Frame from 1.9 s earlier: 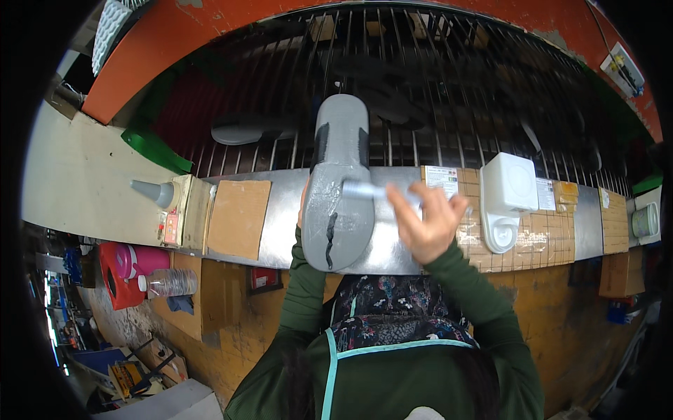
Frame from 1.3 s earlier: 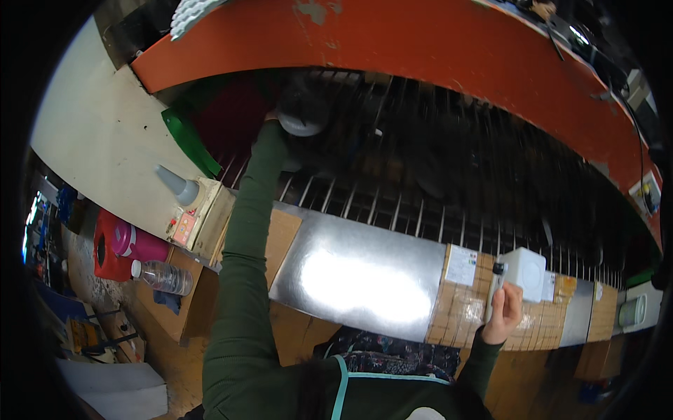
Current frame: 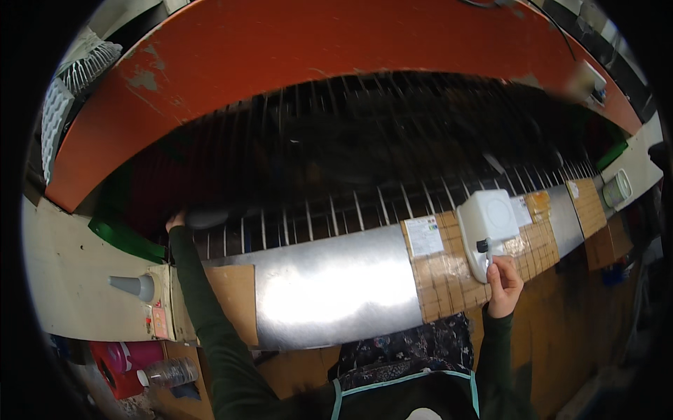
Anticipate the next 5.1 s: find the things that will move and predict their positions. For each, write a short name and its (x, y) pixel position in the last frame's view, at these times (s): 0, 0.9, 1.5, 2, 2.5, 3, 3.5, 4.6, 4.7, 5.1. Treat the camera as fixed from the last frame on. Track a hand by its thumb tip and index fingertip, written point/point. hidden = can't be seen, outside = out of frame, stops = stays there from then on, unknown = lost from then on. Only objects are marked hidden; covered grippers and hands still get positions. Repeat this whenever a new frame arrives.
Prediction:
gray flip-flop with black strap: (207, 217) (362, 291) (361, 287) (413, 285) (426, 281) (426, 277) stops
pale blue toothbrush with dark bristles: (489, 261) (503, 270) (497, 277) (501, 265) (466, 269) (488, 230) (493, 239) (483, 242) (483, 243) (478, 247)
left hand: (178, 203)/(172, 206) (359, 317)/(350, 298) (357, 320)/(356, 279) (380, 296)/(413, 270) (411, 329)/(422, 278) (417, 344)/(440, 308) (415, 340)/(437, 306) (412, 314)/(421, 266) (411, 312)/(421, 264) (407, 296)/(420, 257)
right hand: (489, 267)/(488, 260) (503, 271)/(505, 269) (502, 277)/(497, 281) (505, 273)/(514, 264) (468, 276)/(468, 264) (490, 239)/(491, 226) (493, 244)/(493, 232) (484, 248)/(486, 234) (483, 249)/(486, 235) (482, 251)/(483, 239)

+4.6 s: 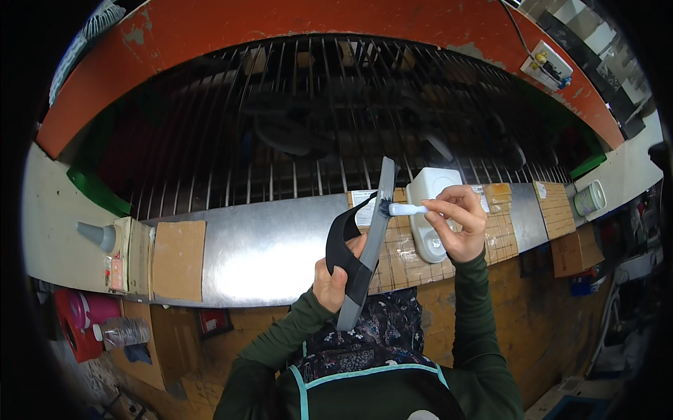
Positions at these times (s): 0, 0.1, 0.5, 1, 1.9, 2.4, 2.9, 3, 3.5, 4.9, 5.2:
gray flip-flop with black strap: (366, 247) (366, 246) (365, 244) (365, 235) (363, 234) (334, 225) (334, 227) (334, 226) (338, 225) (343, 250) (346, 245)
pale blue toothbrush with dark bristles: (423, 209) (422, 210) (417, 215) (413, 218) (404, 198) (375, 248) (380, 240) (383, 233) (385, 231) (384, 266) (386, 257)
left hand: (339, 270)/(359, 230) (338, 267)/(358, 228) (335, 250)/(357, 220) (336, 238)/(356, 208) (317, 244)/(340, 195) (303, 224)/(318, 186) (313, 234)/(318, 193) (314, 235)/(319, 194) (315, 234)/(322, 191) (351, 288)/(325, 211) (364, 294)/(321, 203)
right hand: (424, 216)/(426, 201) (423, 217)/(425, 202) (422, 220)/(422, 206) (417, 224)/(419, 210) (412, 203)/(412, 190) (379, 253)/(373, 244) (382, 246)/(382, 236) (384, 242)/(386, 230) (390, 239)/(391, 225) (390, 267)/(384, 257) (391, 265)/(385, 257)

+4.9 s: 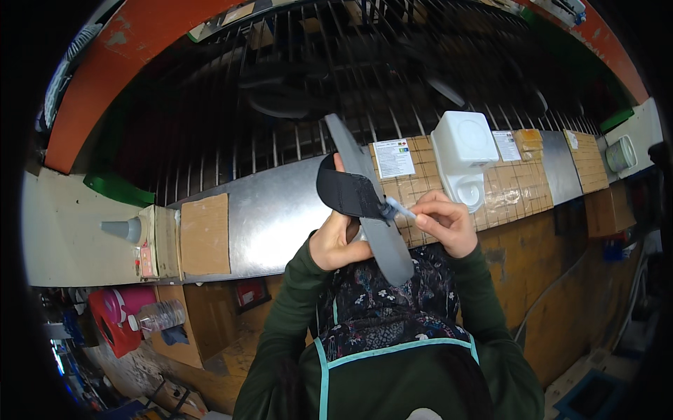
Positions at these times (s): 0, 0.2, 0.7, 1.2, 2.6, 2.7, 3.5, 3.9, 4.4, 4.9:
gray flip-flop with black strap: (364, 198) (367, 193) (355, 179) (357, 179) (345, 166) (345, 166) (368, 169) (377, 173) (399, 186) (416, 213)
pale blue toothbrush with dark bristles: (410, 214) (412, 205) (432, 221) (427, 204) (426, 209) (427, 209) (440, 192) (439, 180) (435, 168) (432, 169)
left hand: (374, 239)/(342, 159) (391, 245)/(336, 151) (388, 242)/(332, 148) (389, 247)/(340, 148) (373, 216)/(319, 123) (372, 214)/(318, 122) (381, 180)/(353, 132) (379, 171)/(385, 156) (371, 172)/(407, 172) (367, 168)/(427, 185)
right hand: (417, 215)/(410, 205) (419, 213)/(412, 205) (437, 227)/(434, 216) (435, 211)/(435, 197) (436, 213)/(433, 201) (436, 213)/(433, 200) (448, 196)/(446, 183) (447, 186)/(444, 170) (443, 174)/(441, 158) (440, 172)/(437, 159)

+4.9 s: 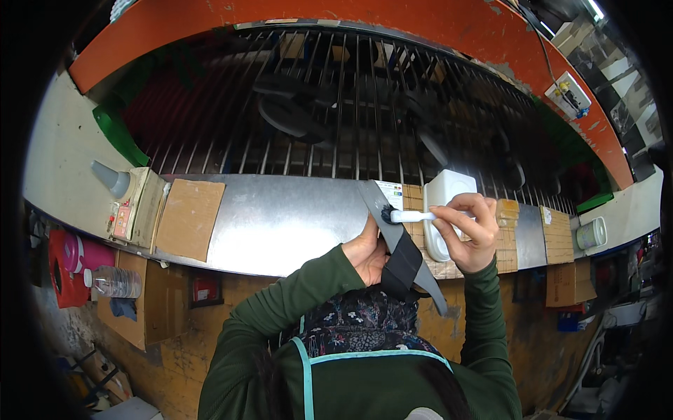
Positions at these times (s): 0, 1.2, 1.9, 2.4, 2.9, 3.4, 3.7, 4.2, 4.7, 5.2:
gray flip-flop with black strap: (402, 252) (399, 256) (402, 261) (400, 262) (393, 259) (373, 254) (348, 228) (334, 223) (351, 211) (373, 218)
pale blue toothbrush with dark bristles: (429, 216) (432, 235) (432, 215) (432, 230) (417, 203) (431, 235) (465, 260) (460, 254) (453, 267) (419, 253)
left hand: (370, 203)/(416, 231) (369, 200)/(413, 233) (378, 216)/(412, 244) (375, 211)/(410, 240) (387, 240)/(404, 231) (342, 209)/(378, 219) (295, 243)/(344, 223) (310, 226)/(316, 197) (333, 226)/(333, 199) (371, 241)/(361, 218)
right hand: (434, 220)/(436, 208) (438, 239)/(438, 228) (442, 218)/(438, 206) (438, 233)/(437, 221) (422, 210)/(424, 196) (443, 236)/(441, 226) (468, 264)/(468, 261) (464, 256)/(465, 255) (458, 268)/(450, 270) (421, 258)/(424, 247)

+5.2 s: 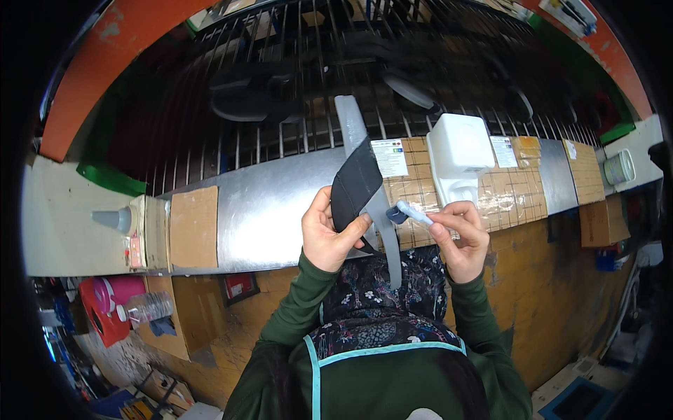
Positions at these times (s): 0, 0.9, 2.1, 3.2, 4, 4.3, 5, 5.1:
gray flip-flop with black strap: (366, 189) (370, 201) (364, 185) (347, 166) (354, 178) (338, 175) (320, 159) (320, 158)
pale blue toothbrush with dark bristles: (426, 219) (421, 168) (419, 191) (412, 206) (410, 171) (400, 203) (410, 203) (408, 194)
left hand: (368, 215)/(352, 191) (364, 227)/(360, 209) (359, 212)/(350, 196) (344, 191)/(334, 163) (344, 198)/(330, 155) (329, 186)/(315, 153) (335, 179)/(309, 164) (335, 181)/(310, 165)
right hand: (429, 225)/(430, 212) (426, 177)/(429, 162) (428, 198)/(428, 183) (420, 208)/(420, 195) (415, 189)/(413, 175) (402, 200)/(394, 188) (412, 210)/(410, 198) (411, 200)/(411, 189)

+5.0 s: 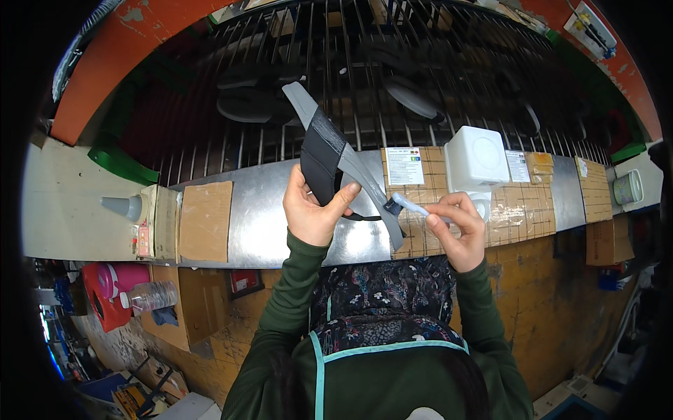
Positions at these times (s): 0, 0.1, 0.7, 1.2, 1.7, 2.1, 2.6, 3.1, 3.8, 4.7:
gray flip-flop with black strap: (341, 163) (341, 162) (337, 157) (339, 153) (354, 155) (373, 162) (380, 163) (375, 160) (350, 164) (330, 171)
pale blue toothbrush with dark bristles: (425, 212) (424, 203) (426, 202) (432, 204) (440, 198) (446, 186) (444, 179) (440, 175) (397, 189) (390, 229)
left hand: (355, 184)/(329, 167) (355, 186)/(330, 168) (351, 178)/(326, 162) (346, 163)/(328, 151) (349, 155)/(342, 151) (356, 150)/(365, 157) (356, 146)/(368, 151) (345, 145)/(359, 150) (324, 164)/(335, 146) (301, 188)/(321, 150)
right hand: (427, 219)/(425, 207) (427, 209)/(427, 198) (430, 211)/(430, 197) (436, 211)/(436, 197) (442, 205)/(445, 193) (450, 195)/(450, 181) (453, 183)/(449, 170) (441, 176)/(440, 164) (404, 194)/(400, 181) (400, 235)/(394, 221)

